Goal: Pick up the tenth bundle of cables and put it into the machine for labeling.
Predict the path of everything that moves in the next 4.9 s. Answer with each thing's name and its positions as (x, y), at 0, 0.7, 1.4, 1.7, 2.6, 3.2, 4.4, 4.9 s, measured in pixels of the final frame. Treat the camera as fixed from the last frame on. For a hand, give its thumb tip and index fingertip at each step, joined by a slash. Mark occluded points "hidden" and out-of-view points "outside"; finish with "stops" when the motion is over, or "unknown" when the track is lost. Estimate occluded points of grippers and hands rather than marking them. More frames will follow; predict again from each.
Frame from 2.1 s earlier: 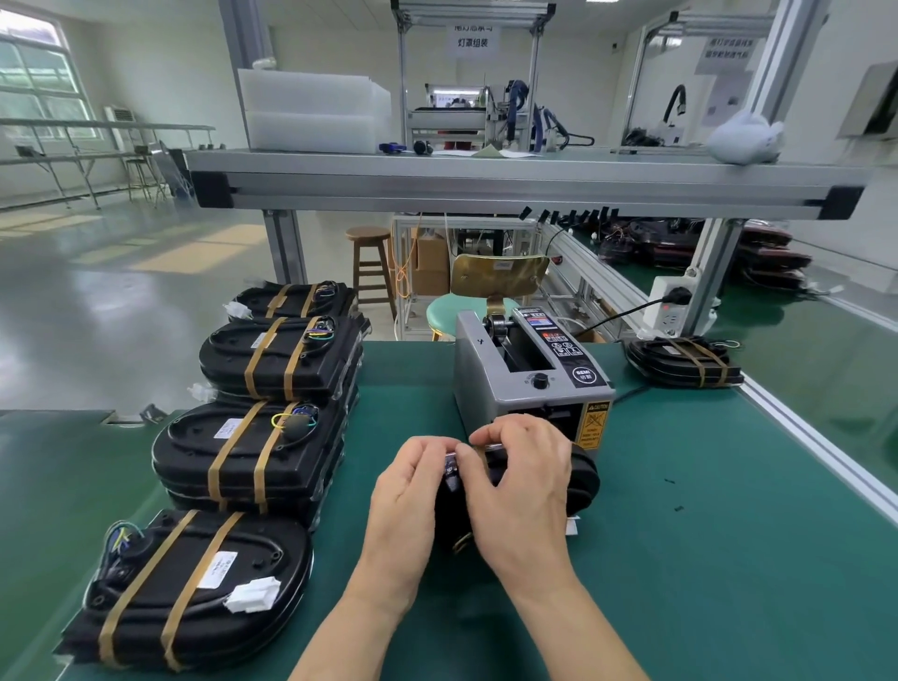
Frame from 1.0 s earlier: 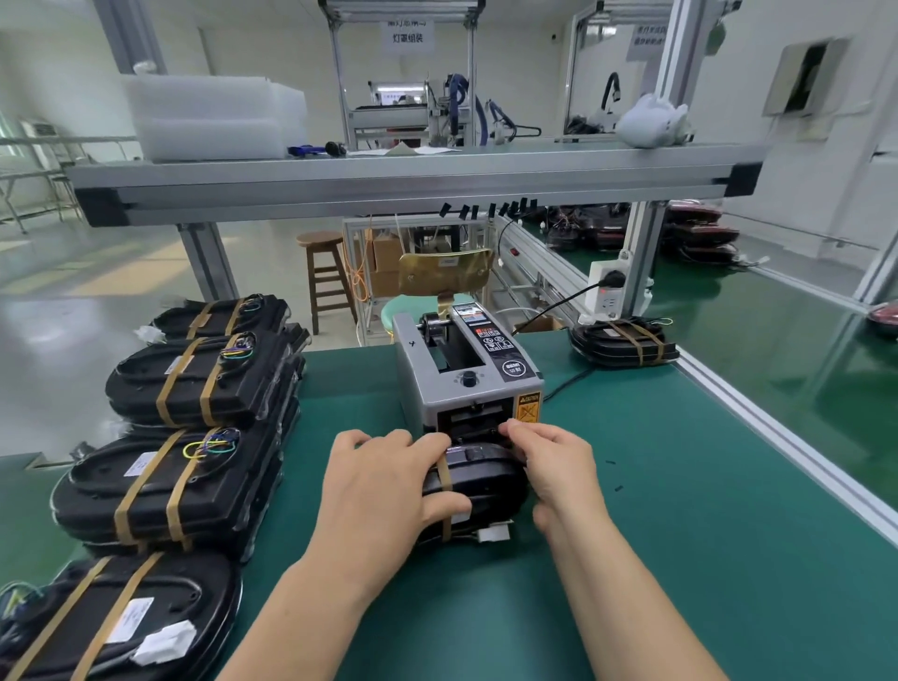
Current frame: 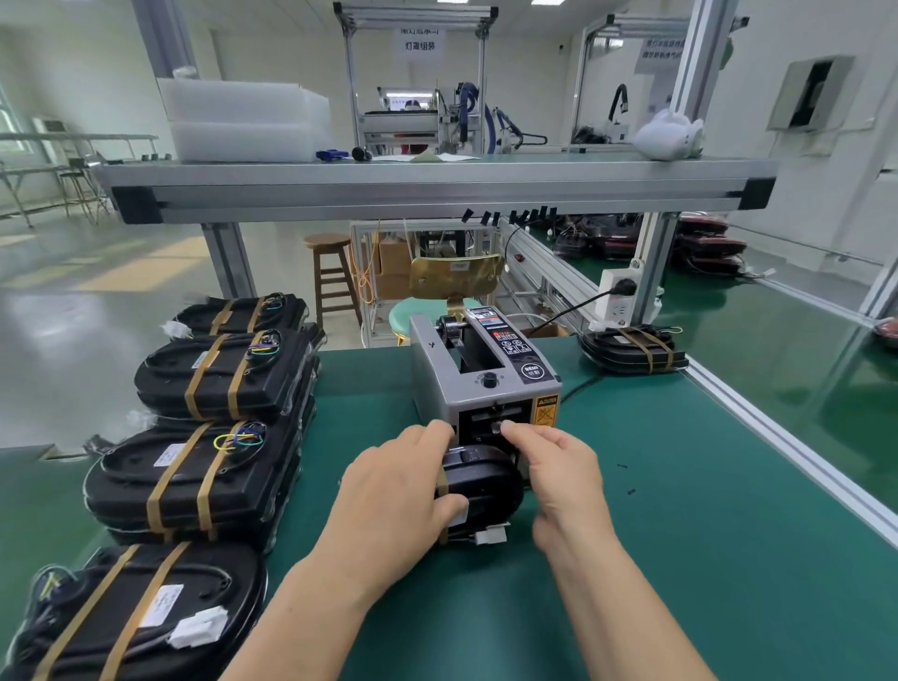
black oval lamp unit with cables and tan bands: (452, 491) (456, 498) (459, 498) (460, 496) (473, 464) (421, 487) (416, 484) (402, 483)
left hand: (471, 485)/(453, 439) (466, 487)/(473, 455) (469, 486)/(468, 470) (466, 491)/(449, 468) (451, 469)/(449, 383) (435, 499)/(429, 433) (435, 477)/(414, 430) (425, 468)/(407, 424)
right hand: (498, 430)/(503, 435) (470, 443)/(470, 457) (487, 430)/(501, 442) (494, 435)/(502, 432) (483, 486)/(508, 430) (513, 448)/(507, 443) (504, 427)/(502, 434) (429, 425)/(428, 431)

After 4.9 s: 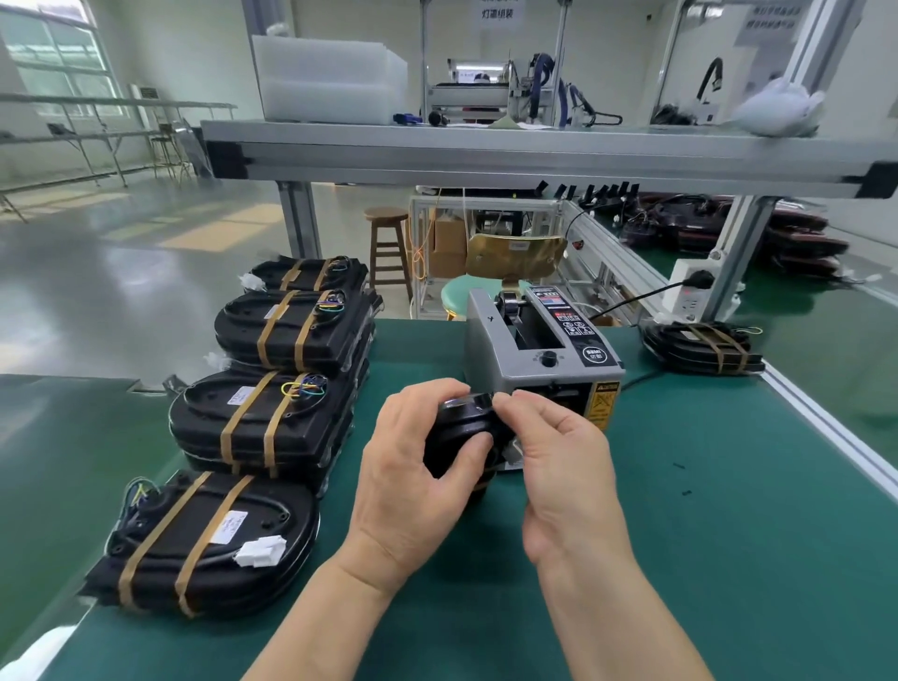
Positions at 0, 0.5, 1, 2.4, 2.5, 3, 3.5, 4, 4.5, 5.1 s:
black oval lamp unit with cables and tan bands: (457, 447) (460, 445) (463, 449) (471, 455) (485, 456) (493, 477) (490, 477) (483, 477) (468, 475) (459, 472)
left hand: (481, 434)/(466, 390) (481, 433)/(467, 384) (479, 432)/(478, 395) (447, 407)/(455, 373) (434, 410)/(437, 370) (478, 483)/(476, 433) (457, 484)/(454, 430) (450, 488)/(443, 435) (465, 474)/(443, 437) (461, 478)/(444, 446)
right hand: (488, 394)/(488, 399) (486, 390)/(490, 389) (487, 399)/(487, 403) (486, 473)/(508, 407) (498, 470)/(519, 412) (508, 473)/(499, 430) (566, 411)/(567, 412) (553, 406)/(561, 409) (483, 419)/(477, 435) (453, 438)/(445, 457)

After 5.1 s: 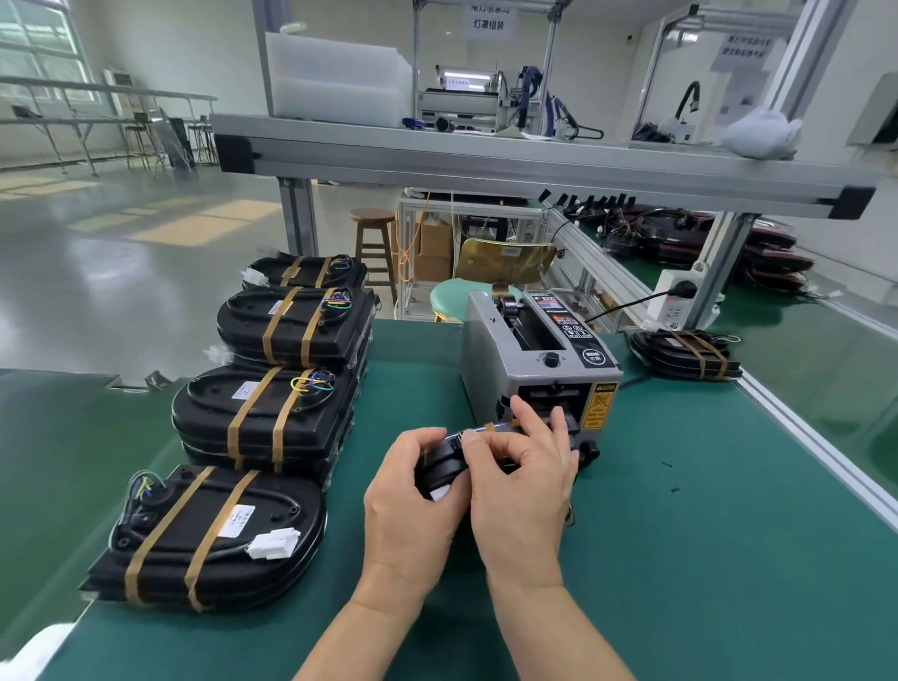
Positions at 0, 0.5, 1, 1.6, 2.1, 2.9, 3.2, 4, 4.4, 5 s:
black oval lamp unit with cables and tan bands: (470, 466) (472, 466) (490, 461) (491, 468) (525, 462) (526, 468) (520, 465) (537, 468) (539, 468) (532, 464)
left hand: (470, 472)/(456, 441) (444, 463)/(455, 449) (451, 438)/(451, 443) (455, 437)/(448, 452) (536, 432)/(510, 417) (544, 450)/(512, 424) (550, 449)/(515, 424) (533, 453)/(544, 418) (531, 460)/(561, 423) (542, 462)/(533, 426)
right hand: (464, 433)/(459, 451) (467, 438)/(459, 457) (459, 430)/(497, 430) (523, 420)/(553, 402) (562, 408)/(568, 404) (554, 401)/(558, 409) (551, 407)/(554, 409) (560, 420)/(563, 426) (561, 421)/(564, 429) (558, 414)/(562, 418)

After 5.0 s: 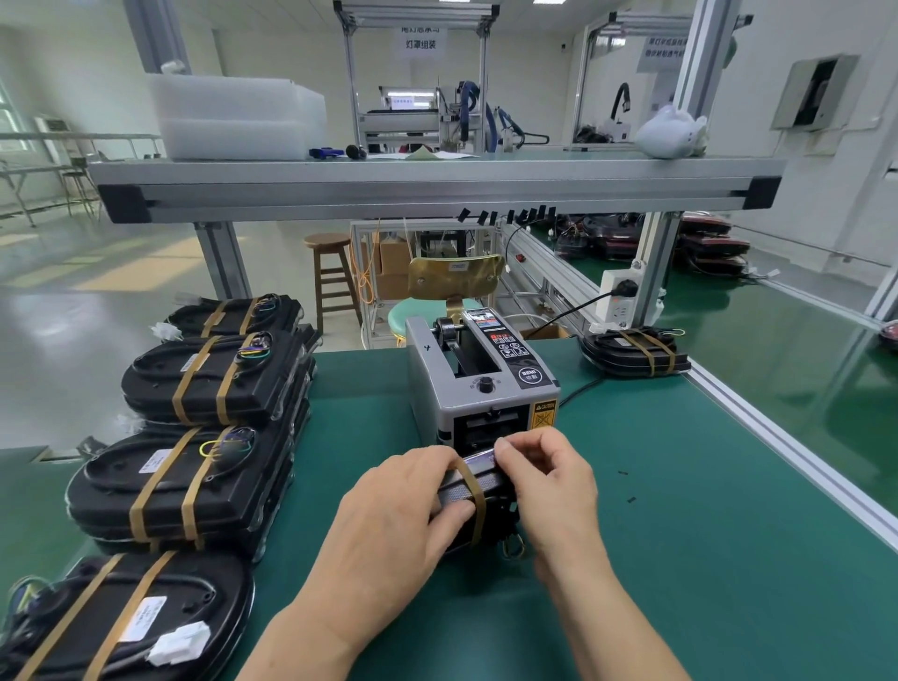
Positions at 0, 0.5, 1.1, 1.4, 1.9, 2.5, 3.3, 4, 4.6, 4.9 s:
black oval lamp unit with cables and tan bands: (470, 503) (438, 500) (321, 428) (238, 432) (233, 431) (191, 530) (185, 552) (183, 578) (174, 499) (210, 420)
left hand: (476, 502)/(465, 463) (409, 530)/(385, 460) (239, 423)/(182, 376) (103, 397)/(70, 369) (129, 396)/(109, 405) (38, 495)/(17, 484) (19, 546)/(19, 531) (30, 538)/outside (51, 439)/(17, 458) (99, 375)/(91, 387)
right hand: (496, 442)/(500, 447) (473, 516)/(490, 462) (335, 421)/(375, 394) (216, 403)/(283, 400) (187, 406)/(244, 401) (86, 601)/(182, 503) (133, 630)/(206, 551) (225, 536)/(276, 497) (70, 644)/(210, 437) (135, 484)/(236, 358)

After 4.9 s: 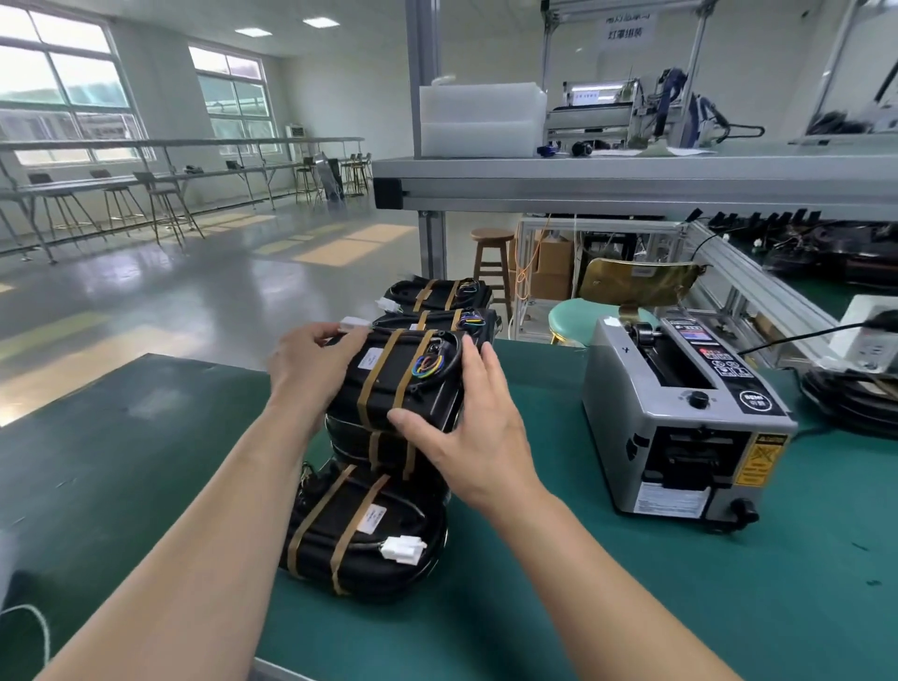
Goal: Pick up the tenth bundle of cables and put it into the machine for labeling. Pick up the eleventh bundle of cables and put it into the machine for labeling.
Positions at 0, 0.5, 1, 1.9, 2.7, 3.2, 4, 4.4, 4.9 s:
black oval lamp unit with cables and tan bands: (856, 402) (856, 402) (856, 402) (856, 402) (856, 402) (866, 406) (873, 492) (867, 583) (800, 602)
left hand: (367, 325)/(359, 333) (364, 343)/(358, 337) (347, 344)/(328, 336) (511, 309)/(494, 295) (849, 472)/(848, 419) (817, 468)/(799, 422) (874, 448)/(798, 412) (836, 486)/(837, 527) (796, 599)/(811, 599)
right hand: (392, 413)/(466, 329) (399, 404)/(462, 342) (390, 399)/(458, 341) (536, 368)/(542, 334) outside/(882, 400) outside outside outside outside

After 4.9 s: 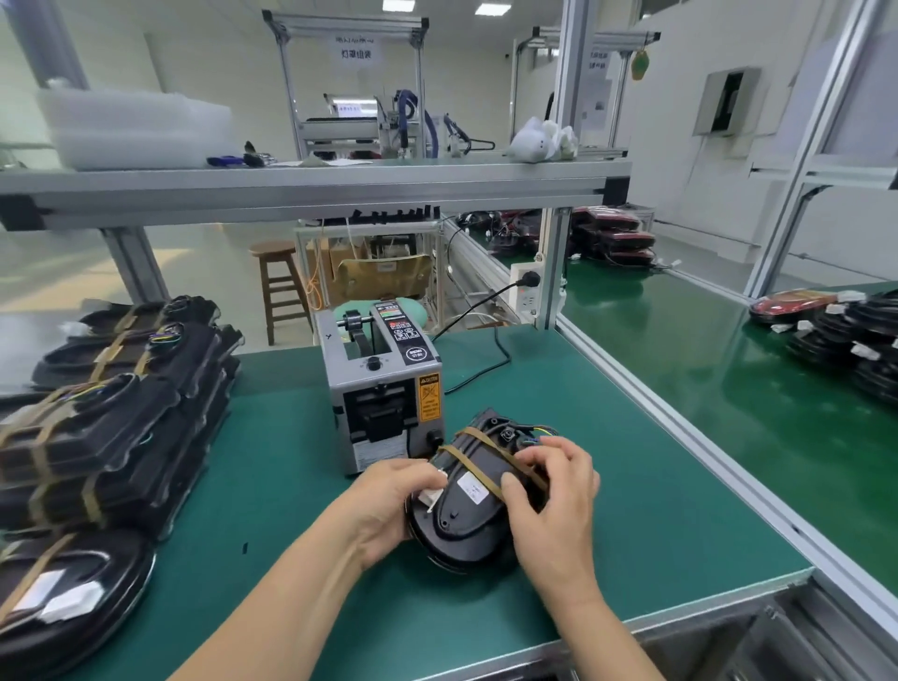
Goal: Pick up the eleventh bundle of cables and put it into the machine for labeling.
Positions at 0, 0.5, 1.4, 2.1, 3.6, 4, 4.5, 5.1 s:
black oval lamp unit with cables and tan bands: (477, 491) (413, 452) (276, 469) (284, 470) (282, 462) (287, 463) (288, 461) (319, 469)
left hand: (443, 490)/(456, 486) (353, 522)/(366, 445) (231, 430)/(235, 392) (239, 431)/(234, 390) (242, 398)/(234, 405) (254, 404)/(230, 408) (263, 394)/(232, 408) (229, 438)/(238, 445)
right hand: (508, 480)/(513, 463) (431, 453)/(454, 407) (404, 414)/(397, 412) (387, 401)/(390, 409) (272, 401)/(265, 417) (278, 398)/(293, 402) (302, 387)/(325, 368) (319, 470)/(330, 407)

